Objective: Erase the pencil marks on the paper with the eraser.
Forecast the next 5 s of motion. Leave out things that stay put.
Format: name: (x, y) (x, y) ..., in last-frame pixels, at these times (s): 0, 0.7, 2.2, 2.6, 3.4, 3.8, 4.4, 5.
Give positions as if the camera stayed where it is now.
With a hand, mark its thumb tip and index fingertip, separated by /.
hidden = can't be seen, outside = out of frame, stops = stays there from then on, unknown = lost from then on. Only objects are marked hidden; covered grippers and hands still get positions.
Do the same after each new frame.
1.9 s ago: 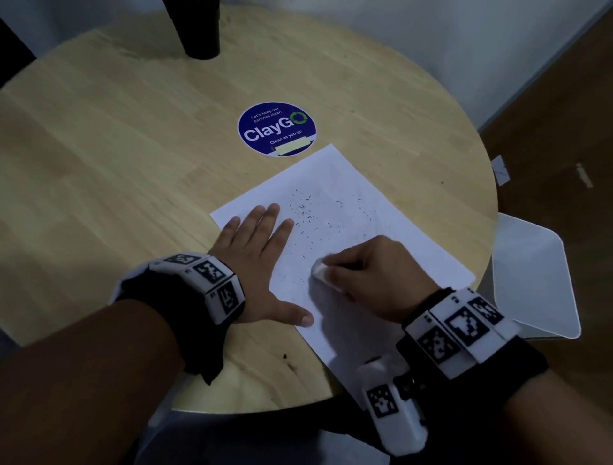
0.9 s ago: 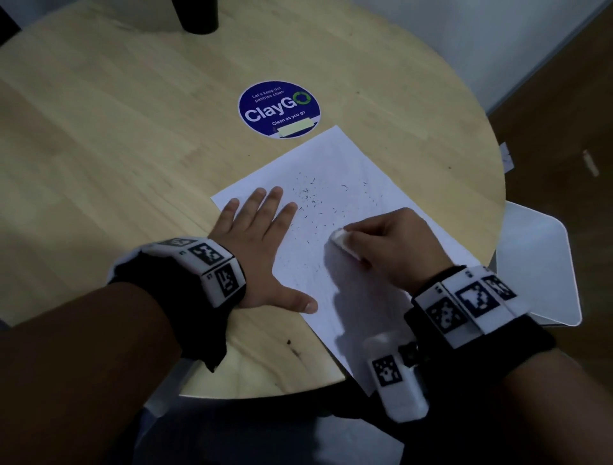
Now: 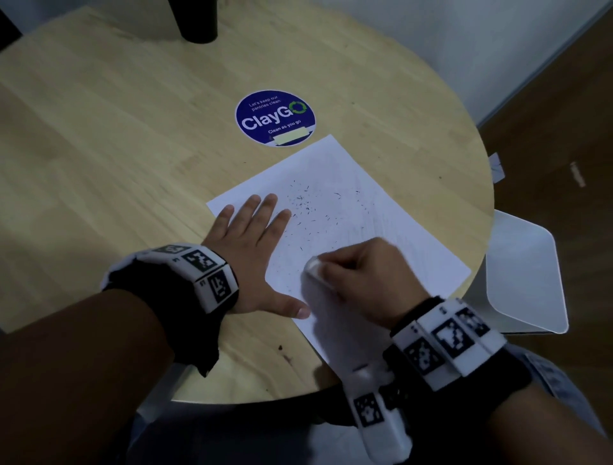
small white eraser: (315, 268) (332, 259) (351, 240) (333, 260) (339, 251) (335, 254) (347, 232) (365, 211)
white paper sheet with pencil marks: (336, 255) (336, 255) (344, 241) (349, 237) stops
left hand: (313, 309)/(286, 204) (316, 313)/(287, 205) (313, 275)/(310, 213) (287, 266)/(334, 207) stops
right hand: (319, 259)/(311, 266) (333, 248)/(326, 252) (352, 231)/(346, 231) (337, 251)/(326, 250) (338, 243)/(329, 246) (337, 245)/(330, 247) (355, 223)/(347, 230) (370, 204)/(359, 206)

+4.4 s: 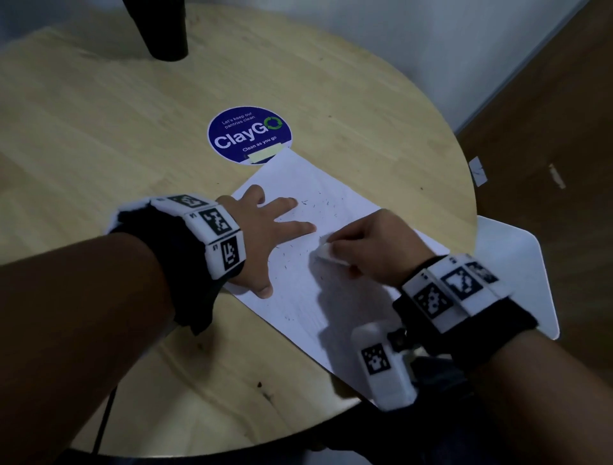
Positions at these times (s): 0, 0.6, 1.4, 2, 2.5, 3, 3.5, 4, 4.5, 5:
small white eraser: (328, 252) (346, 229) (318, 260) (316, 253) (316, 254) (338, 240) (325, 277) (327, 266) (324, 260) (304, 298)
right hand: (336, 242)/(328, 249) (351, 222)/(340, 224) (323, 250)/(317, 258) (322, 243)/(318, 252) (323, 245)/(315, 255) (343, 232)/(334, 238) (331, 267)/(325, 277) (332, 258)/(327, 265) (326, 251)/(322, 257) (306, 287)/(307, 296)

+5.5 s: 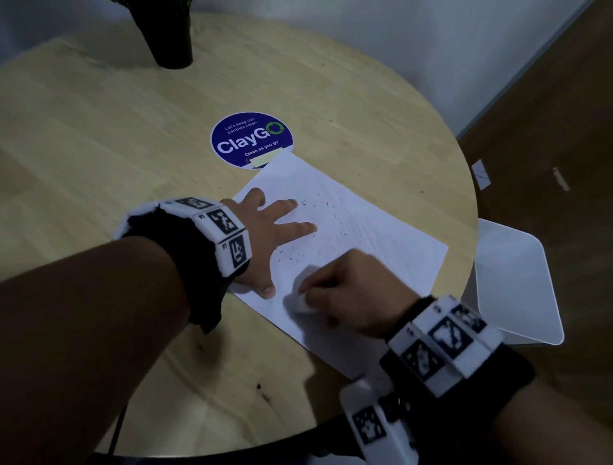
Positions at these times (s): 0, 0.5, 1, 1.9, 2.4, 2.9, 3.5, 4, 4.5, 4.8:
small white eraser: (302, 302) (304, 297) (304, 285) (359, 234) (355, 228) (344, 230) (334, 238) (336, 235) (341, 218) (341, 216)
white paper sheet with pencil marks: (327, 263) (327, 263) (327, 263) (319, 274) (311, 279) stops
left hand: (270, 290)/(315, 223) (271, 291)/(315, 222) (271, 290)/(316, 222) (292, 264)/(301, 238) (279, 271)/(302, 195) (277, 283)/(320, 207) (276, 275)/(327, 200) stops
right hand: (304, 289)/(302, 298) (295, 294)/(291, 293) (298, 282)/(292, 279) (351, 236)/(350, 232) (348, 228)/(347, 225) (339, 234)/(334, 224) (334, 236)/(339, 238) (334, 233)/(332, 239) (342, 220)/(345, 230) (342, 219)/(354, 229)

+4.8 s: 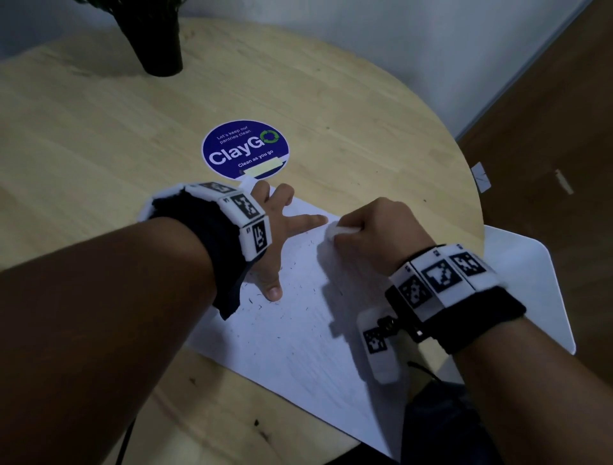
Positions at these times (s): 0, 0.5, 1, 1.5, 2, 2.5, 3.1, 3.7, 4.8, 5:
small white eraser: (341, 230) (326, 248) (340, 237) (343, 217) (317, 230) (313, 206) (315, 209) (340, 221) (330, 223) (318, 232)
left hand: (276, 296)/(324, 210) (273, 292)/(320, 206) (274, 292)/(300, 207) (276, 293)/(299, 206) (274, 296)/(297, 210) (277, 293)/(289, 204) (276, 295)/(291, 205) (273, 293)/(302, 203) (272, 295)/(314, 211) (272, 295)/(311, 210)
right hand: (343, 234)/(355, 245) (326, 249)/(337, 259) (334, 242)/(331, 236) (336, 228)/(330, 219) (312, 239)/(311, 234) (302, 218)/(317, 210) (310, 220)/(314, 212) (336, 231)/(329, 226) (330, 228)/(337, 235) (318, 239)/(322, 237)

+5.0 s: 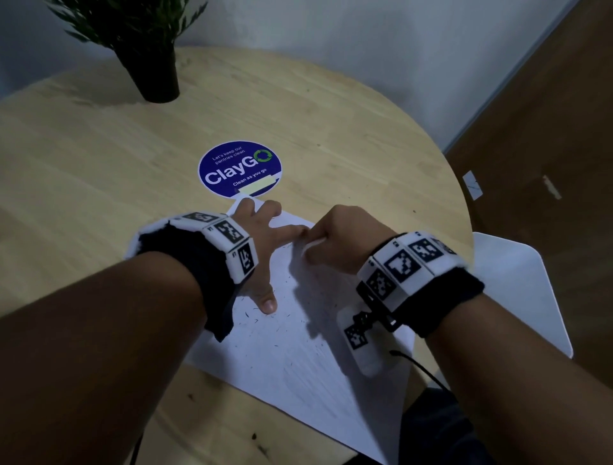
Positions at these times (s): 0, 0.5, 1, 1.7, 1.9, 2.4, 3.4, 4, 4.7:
small white eraser: (311, 245) (337, 213) (306, 225) (347, 207) (348, 229) (323, 245) (308, 251) (321, 239) (311, 254)
white paper sheet with pencil marks: (305, 316) (305, 316) (305, 316) (299, 317) (283, 324) stops
left hand: (268, 309)/(304, 224) (271, 307)/(293, 218) (270, 307)/(295, 219) (269, 310)/(289, 220) (278, 306)/(273, 240) (260, 293)/(290, 233) (263, 291)/(296, 230) stops
right hand: (311, 252)/(315, 250) (334, 221)/(330, 226) (300, 226)/(303, 230) (344, 204)/(344, 213) (346, 226)/(341, 225) (319, 246)/(311, 242) (309, 249)/(309, 258) (321, 245)/(319, 254) (310, 255)/(306, 261)

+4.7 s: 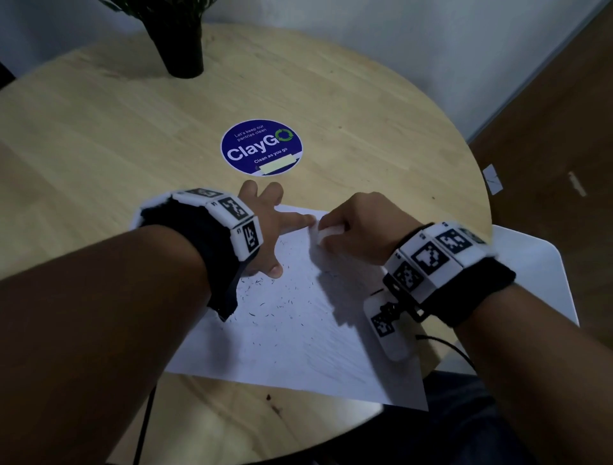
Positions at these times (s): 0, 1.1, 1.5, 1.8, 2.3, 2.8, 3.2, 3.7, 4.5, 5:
small white eraser: (329, 233) (341, 223) (336, 234) (332, 235) (322, 248) (336, 223) (318, 249) (330, 230) (330, 232) (322, 254)
right hand: (328, 233)/(324, 239) (343, 225)/(350, 230) (340, 235)/(350, 242) (332, 236)/(338, 238) (321, 253)/(331, 261) (329, 229)/(329, 229) (313, 256)/(316, 260) (323, 237)/(329, 240) (322, 236)/(336, 240) (318, 258)/(333, 263)

